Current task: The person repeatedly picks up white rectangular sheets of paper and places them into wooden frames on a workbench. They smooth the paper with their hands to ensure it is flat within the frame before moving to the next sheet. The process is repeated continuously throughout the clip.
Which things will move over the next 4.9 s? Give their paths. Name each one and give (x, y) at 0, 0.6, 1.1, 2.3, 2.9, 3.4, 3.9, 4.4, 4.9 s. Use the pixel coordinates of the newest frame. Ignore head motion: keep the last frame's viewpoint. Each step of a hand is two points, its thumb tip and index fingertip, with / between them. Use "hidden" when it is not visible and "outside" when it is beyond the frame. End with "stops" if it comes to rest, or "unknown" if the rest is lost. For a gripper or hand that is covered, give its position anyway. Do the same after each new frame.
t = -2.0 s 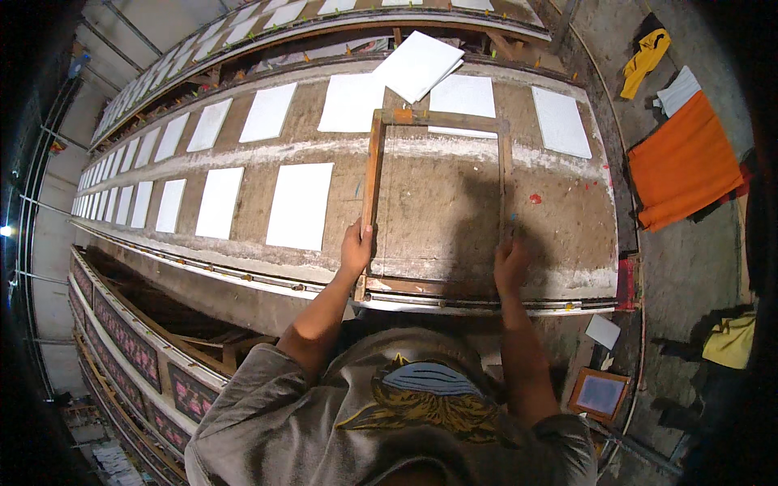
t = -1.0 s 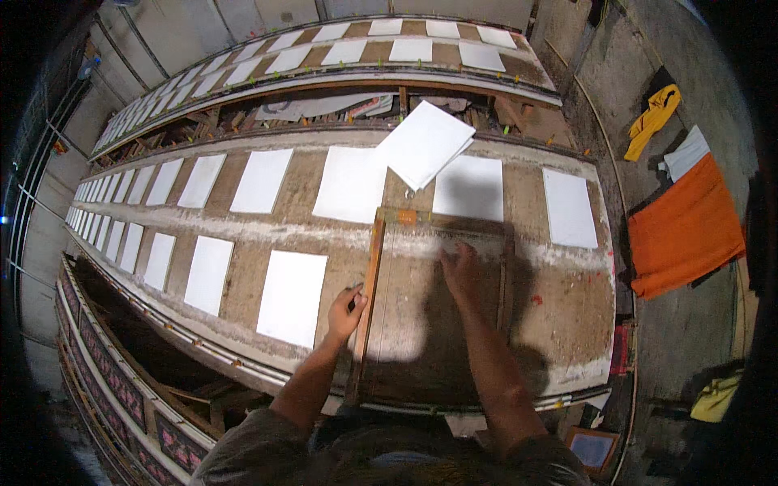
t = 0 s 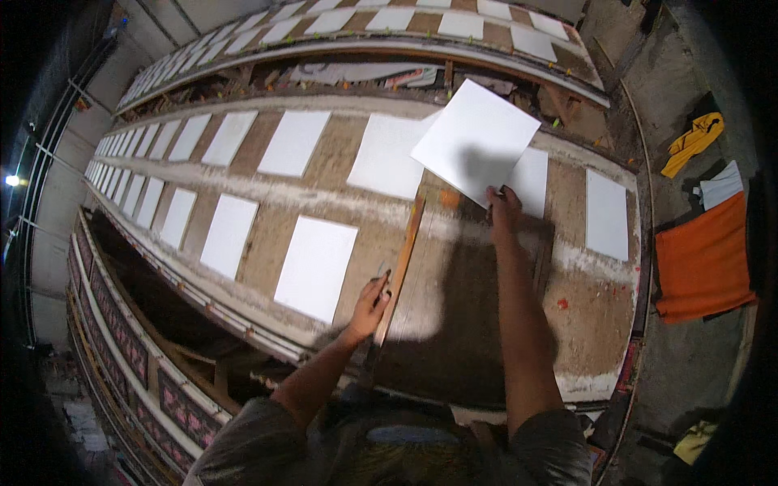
wooden frame: (468, 304) (468, 304) (468, 304) (468, 304) (468, 304) (468, 304) (468, 304) (464, 299) (505, 272)
white paper sheet: (475, 142) (467, 277) (451, 305) stops
left hand: (388, 295)/(384, 275) (380, 328)/(379, 307) (400, 315)/(389, 289) (413, 320)/(407, 304) (434, 329)/(430, 275) (426, 335)/(426, 280) (410, 303)/(385, 273) (400, 305)/(390, 289) (429, 288)/(414, 267)
right hand: (488, 189)/(491, 189) (490, 318)/(492, 316) (476, 332)/(477, 328) (473, 332)/(493, 317) (474, 301)/(502, 282) (464, 300)/(492, 277) (510, 333)/(539, 321) (516, 352)/(532, 348) (560, 337)/(575, 332)

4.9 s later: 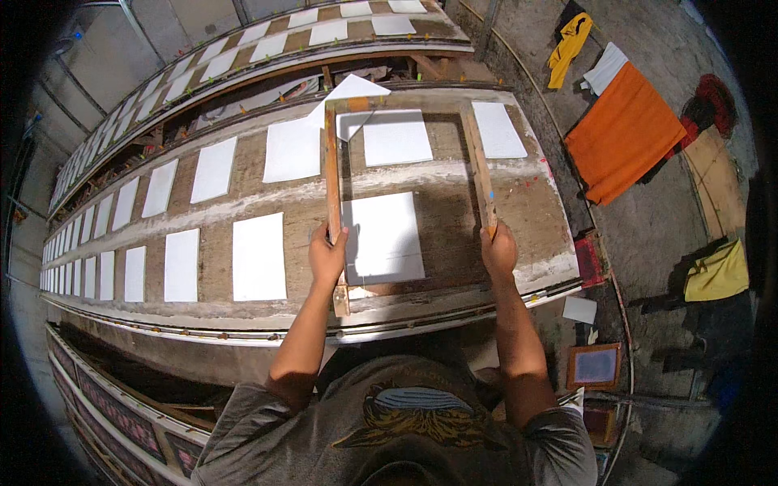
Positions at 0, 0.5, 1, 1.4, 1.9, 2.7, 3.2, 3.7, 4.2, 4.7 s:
wooden frame: (407, 197) (472, 197) (490, 212) (496, 215) stops
white paper sheet: (354, 94) (354, 94) (354, 94) (354, 94) (354, 94) (354, 94) (354, 94) (346, 107) (339, 110) (345, 106)
left hand: (347, 230)/(331, 222) (425, 228)/(409, 219) (449, 249)/(434, 238) (453, 253)/(439, 242) (451, 253)/(437, 243) (442, 240)/(422, 237) (342, 161)/(350, 163) (332, 156)/(338, 157) (326, 166)/(331, 166) (322, 174)/(330, 173)
right hand: (485, 230)/(498, 222) (535, 230)/(545, 222) (547, 246)/(554, 234) (549, 250)/(557, 238) (547, 251)/(555, 237) (533, 226)/(544, 211) (353, 165)/(357, 161) (347, 138)/(349, 145) (337, 135)/(342, 136) (348, 125)/(351, 125)

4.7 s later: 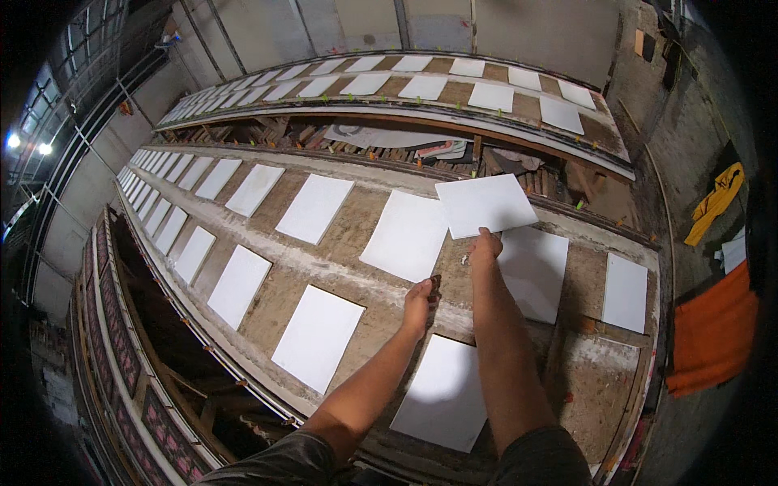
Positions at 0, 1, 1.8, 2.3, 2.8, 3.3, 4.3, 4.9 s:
white paper sheet: (485, 205) (593, 355) (563, 410) stops
left hand: (428, 282)/(437, 282) (556, 365)/(553, 342) (526, 416)/(523, 411) (527, 415)/(525, 410) (523, 416)/(522, 411) (544, 422)/(545, 406) (560, 428)/(564, 402) (554, 428)/(565, 403)
right hand: (479, 226)/(482, 227) (612, 361)/(616, 354) (579, 410)/(583, 405) (576, 412)/(580, 407) (574, 412)/(579, 408) (580, 418)/(588, 413) (588, 394)/(583, 402) (561, 420)/(562, 423)

